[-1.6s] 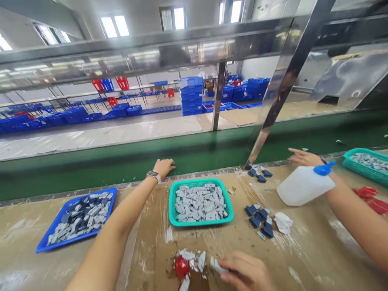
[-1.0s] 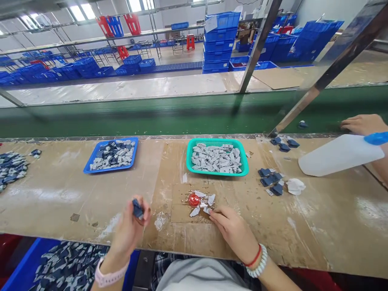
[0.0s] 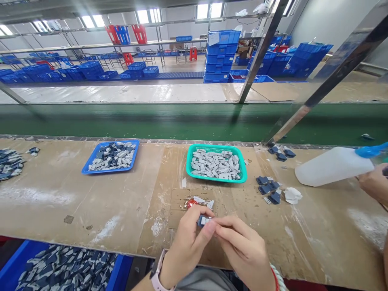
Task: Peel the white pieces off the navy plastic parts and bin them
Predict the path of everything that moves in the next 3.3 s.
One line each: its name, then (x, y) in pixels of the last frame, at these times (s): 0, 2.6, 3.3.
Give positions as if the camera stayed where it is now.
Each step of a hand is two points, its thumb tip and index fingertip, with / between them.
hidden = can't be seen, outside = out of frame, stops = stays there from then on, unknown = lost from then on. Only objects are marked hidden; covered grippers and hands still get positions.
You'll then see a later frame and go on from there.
navy plastic part: hidden (222, 109) (155, 232)
left hand: (211, 221)/(213, 220) (231, 111)/(223, 113) (151, 227)/(161, 234)

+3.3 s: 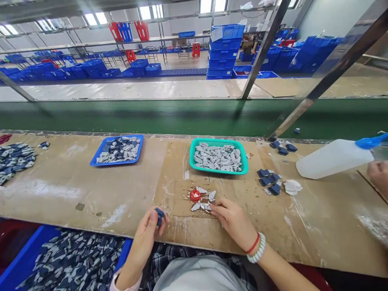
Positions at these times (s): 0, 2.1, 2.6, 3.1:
navy plastic part: hidden (256, 124) (256, 124) (242, 114)
right hand: (213, 208)/(209, 210) (214, 162)/(212, 163) (248, 187)/(254, 181) unknown

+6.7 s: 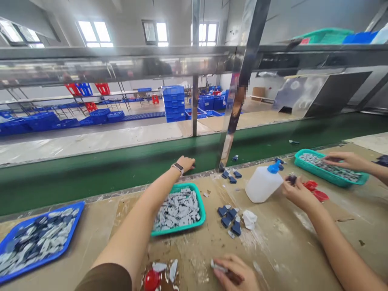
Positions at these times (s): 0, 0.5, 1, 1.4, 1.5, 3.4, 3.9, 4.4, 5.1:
navy plastic part: (176, 196) (101, 273) outside outside outside hidden hidden hidden hidden
small white plastic piece: (217, 266) outside outside outside outside hidden hidden hidden hidden
navy plastic part: hidden hidden hidden hidden hidden (188, 173) (188, 173) (176, 169) outside
small white plastic piece: hidden hidden hidden hidden hidden hidden (169, 213) (208, 272) outside
left hand: (197, 166)/(195, 163) (105, 270)/(115, 260) outside outside outside unknown
right hand: (220, 258)/(215, 254) outside outside outside outside (148, 216)/(151, 207) (170, 217)/(167, 213) (214, 278)/(209, 281) outside

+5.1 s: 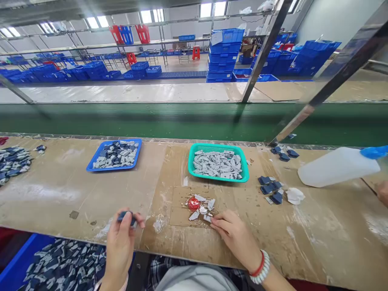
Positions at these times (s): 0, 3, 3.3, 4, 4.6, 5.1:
navy plastic part: hidden hidden (229, 119) (152, 232) (175, 225) (204, 216)
small white plastic piece: hidden (226, 196) (232, 202) (225, 207) (209, 219) (211, 216)
left hand: (132, 212)/(132, 211) (245, 131)/(243, 128) (234, 123)/(228, 122) (147, 225)/(158, 224) (176, 219)/(183, 223) (214, 224)/(214, 213)
right hand: (214, 221)/(210, 225) (261, 177)/(266, 177) (231, 207)/(232, 210) (225, 213)/(226, 205) (214, 224)/(209, 220) (219, 221)/(214, 216)

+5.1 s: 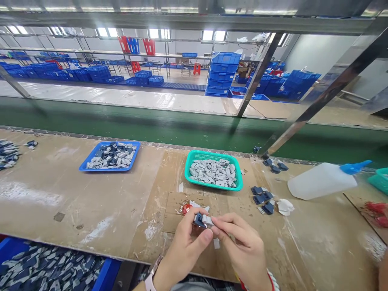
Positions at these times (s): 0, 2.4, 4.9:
left hand: (210, 230)/(210, 219) (232, 139)/(231, 135) unknown
right hand: (215, 226)/(210, 220) (235, 221)/(231, 215) (187, 165)/(189, 166)

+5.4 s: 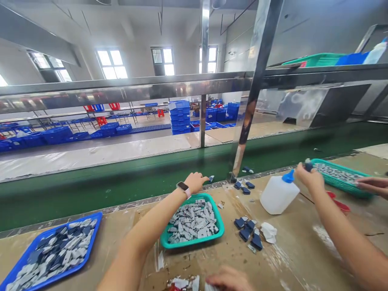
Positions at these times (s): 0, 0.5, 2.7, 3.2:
small white plastic piece: (210, 287) outside hidden hidden
right hand: (211, 261)/(209, 255) (239, 289)/(234, 287) (165, 225)/(168, 217) (214, 253)/(209, 256)

